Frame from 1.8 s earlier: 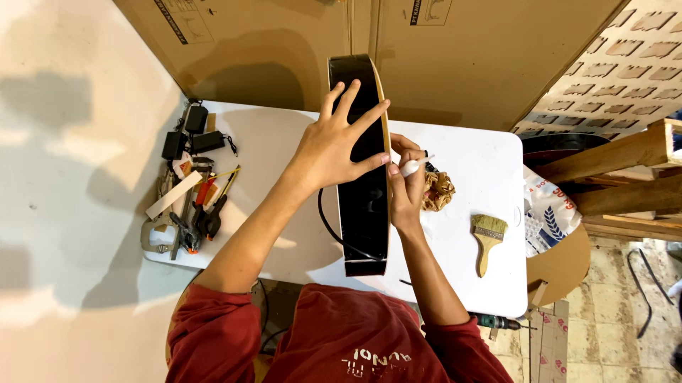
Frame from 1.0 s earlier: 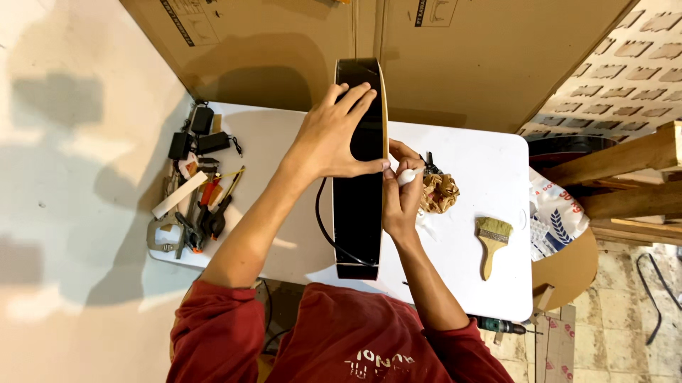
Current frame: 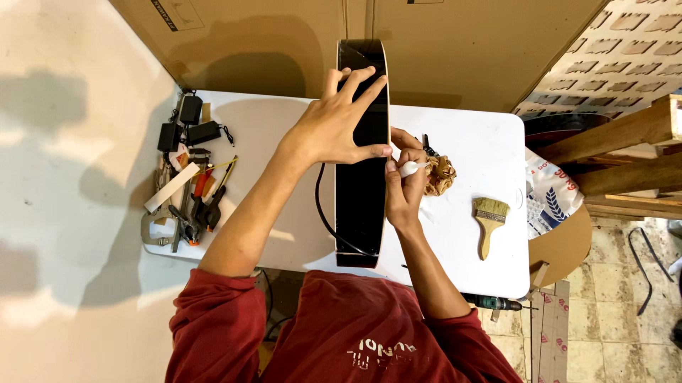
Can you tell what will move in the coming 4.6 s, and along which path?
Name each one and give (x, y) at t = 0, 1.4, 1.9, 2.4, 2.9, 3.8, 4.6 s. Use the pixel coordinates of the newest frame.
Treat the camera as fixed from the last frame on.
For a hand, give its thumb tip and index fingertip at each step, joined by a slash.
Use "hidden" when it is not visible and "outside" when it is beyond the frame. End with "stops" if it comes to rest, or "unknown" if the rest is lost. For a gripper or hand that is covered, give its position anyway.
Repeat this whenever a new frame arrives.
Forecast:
round black-sided light box with cable: (361, 160) (356, 141) (353, 140) (350, 136) (354, 134) stops
small white glue bottle with nozzle: (408, 169) (400, 181) (405, 186) (409, 189) (410, 189) (406, 170) (404, 165)
left hand: (391, 154)/(383, 77) (384, 114)/(376, 79) (388, 135)/(388, 82) (389, 141)/(378, 73) (396, 142)/(378, 124) (384, 144)/(375, 112) (384, 139)/(374, 108)
right hand: (393, 161)/(397, 165) (373, 193)/(389, 181) (389, 186)/(393, 186) (392, 178)/(400, 182) (389, 185)/(399, 186) (384, 180)/(398, 171) (382, 181)/(398, 166)

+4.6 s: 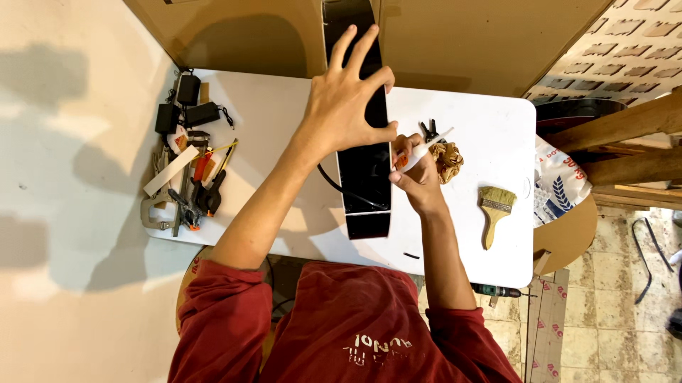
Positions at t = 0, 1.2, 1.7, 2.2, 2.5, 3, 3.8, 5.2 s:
small white glue bottle with nozzle: (413, 156) (418, 177) (424, 169) (418, 164) (417, 160) (413, 155) (411, 160) (409, 168)
left hand: (393, 128)/(383, 94) (416, 138)/(410, 61) (405, 138)/(398, 86) (398, 134)/(392, 85) (399, 135)/(392, 84) (397, 134)/(388, 83) (394, 136)/(387, 86) (397, 153)/(384, 89)
right hand: (390, 174)/(407, 157) (402, 172)/(408, 171) (406, 173)/(414, 166) (393, 172)/(410, 163) (391, 170)/(410, 160) (387, 169)/(407, 155) (384, 185)/(405, 157) (383, 193)/(403, 167)

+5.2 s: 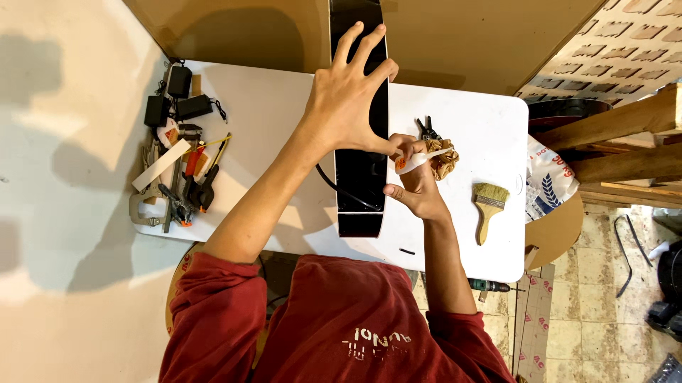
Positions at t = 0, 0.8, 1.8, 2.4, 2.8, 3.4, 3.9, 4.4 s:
round black-sided light box with cable: (360, 113) (362, 112) (358, 112) (359, 111) (353, 106) (351, 102) (372, 105) (366, 105)
small white glue bottle with nozzle: (412, 162) (436, 168) (403, 172) (406, 164) (408, 150) (416, 143) (419, 165) (424, 156)
left hand: (400, 146)/(389, 81) (398, 141)/(391, 78) (392, 138)/(387, 77) (395, 139)/(389, 77) (402, 136)/(374, 39) (380, 149)/(373, 39) (398, 160)/(418, 56) (402, 125)/(400, 79)
right hand: (386, 186)/(406, 161) (431, 178)/(427, 172) (382, 172)/(390, 175) (385, 165)/(395, 161) (391, 143)/(389, 148) (389, 132)/(407, 143) (404, 147)/(410, 163) (397, 149)/(415, 159)

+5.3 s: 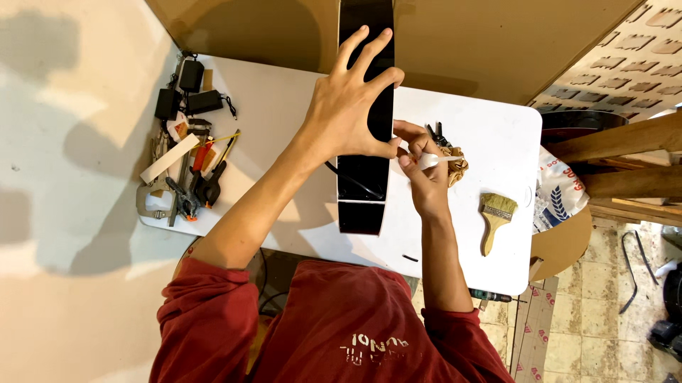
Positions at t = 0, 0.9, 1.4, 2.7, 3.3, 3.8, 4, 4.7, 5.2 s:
round black-sided light box with cable: (365, 113) (372, 104) (370, 106) (367, 109) (366, 108) (369, 107) (372, 106) (383, 107) (382, 110)
small white glue bottle with nozzle: (427, 161) (428, 128) (430, 122) (428, 129) (426, 132) (429, 131) (430, 125) (433, 141) (436, 141)
left hand: (397, 144)/(397, 87) (404, 108)/(403, 49) (388, 151)/(408, 61) (388, 156)/(407, 73) (384, 157)/(397, 96) (381, 163)/(404, 59) (387, 165)/(407, 60) (393, 170)/(420, 62) (395, 167)/(417, 84)
right hand: (401, 156)/(419, 162) (403, 122)/(418, 122) (398, 121)/(420, 121) (394, 137)/(418, 126) (394, 139)/(419, 130) (406, 128)/(417, 130) (402, 121)/(418, 122) (412, 122)/(420, 132) (418, 134)/(424, 138)

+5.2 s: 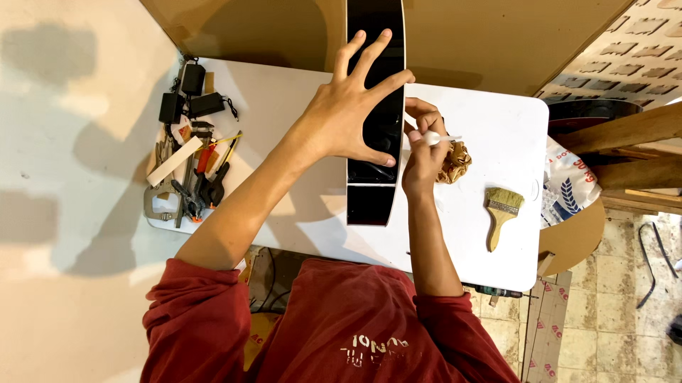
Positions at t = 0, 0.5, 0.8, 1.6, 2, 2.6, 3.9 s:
round black-sided light box with cable: (375, 109) (367, 108) (360, 108) (363, 108) (365, 108) (362, 110) (368, 99)
small white glue bottle with nozzle: (430, 138) (426, 133) (420, 132) (423, 113) (424, 115) (418, 126) (417, 113)
left hand: (390, 166)/(409, 81) (382, 164)/(403, 79) (378, 164)/(395, 81) (380, 166)/(396, 84) (383, 166)/(398, 83) (385, 163)/(394, 82) (387, 109)/(395, 41)
right hand: (412, 132)/(418, 135) (398, 131)/(415, 126) (389, 131)/(411, 127) (407, 122)/(418, 116) (392, 128)/(412, 125) (389, 145)/(405, 127) (393, 128)/(408, 114)

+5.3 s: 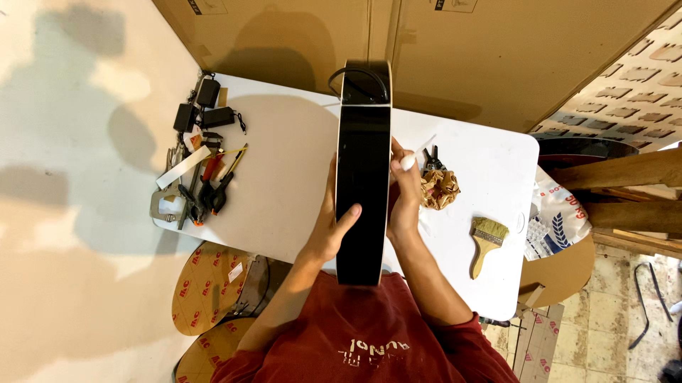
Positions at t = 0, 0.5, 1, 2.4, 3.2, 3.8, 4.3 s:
round black-sided light box with cable: (363, 172) (363, 161) (362, 148) (357, 142) stops
small white glue bottle with nozzle: (408, 161) (408, 166) (417, 135) (407, 121) (408, 132) (400, 67) (396, 60)
left hand: (361, 204)/(334, 155) (381, 166)/(365, 123) (383, 136)/(386, 102) (377, 152)/(379, 90) (375, 140)/(381, 111) (377, 149)/(383, 120) (378, 147)/(381, 116)
right hand: (393, 162)/(389, 160) (389, 176)/(401, 164) (392, 141)/(408, 136) (378, 132)/(398, 120) (379, 143)/(400, 134) (372, 77)/(387, 81) (370, 66)/(385, 66)

